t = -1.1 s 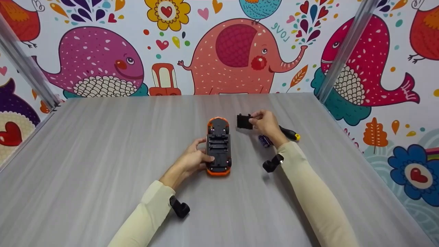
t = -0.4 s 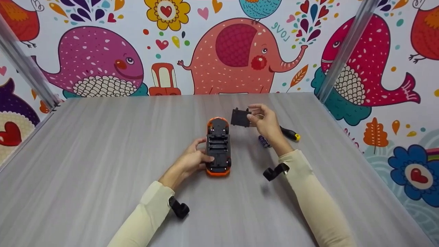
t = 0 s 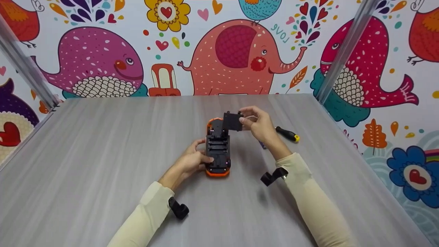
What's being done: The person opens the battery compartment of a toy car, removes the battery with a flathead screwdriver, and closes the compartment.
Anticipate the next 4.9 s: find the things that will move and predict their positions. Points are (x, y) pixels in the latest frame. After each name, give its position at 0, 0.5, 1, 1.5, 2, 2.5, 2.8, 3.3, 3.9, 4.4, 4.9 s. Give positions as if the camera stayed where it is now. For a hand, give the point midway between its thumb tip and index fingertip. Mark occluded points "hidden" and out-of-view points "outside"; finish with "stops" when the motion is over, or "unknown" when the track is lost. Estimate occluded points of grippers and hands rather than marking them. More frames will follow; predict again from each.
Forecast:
black battery cover: (233, 121) (221, 131) (219, 139) (217, 142) stops
right hand: (239, 119) (228, 128) (224, 134) (223, 138) (221, 139) (223, 140) (222, 140) (223, 141) (223, 139) stops

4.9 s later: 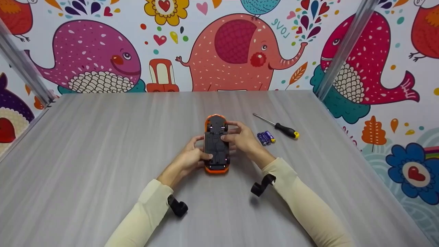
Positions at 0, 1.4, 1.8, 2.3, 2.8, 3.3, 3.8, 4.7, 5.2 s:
orange toy car: (217, 144) (210, 137) (211, 135) (210, 137) (210, 137) (211, 139) (210, 140) (208, 138) (206, 141)
black battery cover: (217, 141) (210, 134) (212, 133) (213, 134) (214, 135) hidden hidden hidden hidden
left hand: (209, 150) (201, 140) (199, 134) (200, 137) (201, 138) (200, 137) (199, 138) (199, 139) (197, 141)
right hand: (223, 133) (221, 131) (220, 131) (215, 135) (212, 136) (210, 137) (209, 137) (216, 135) (215, 140)

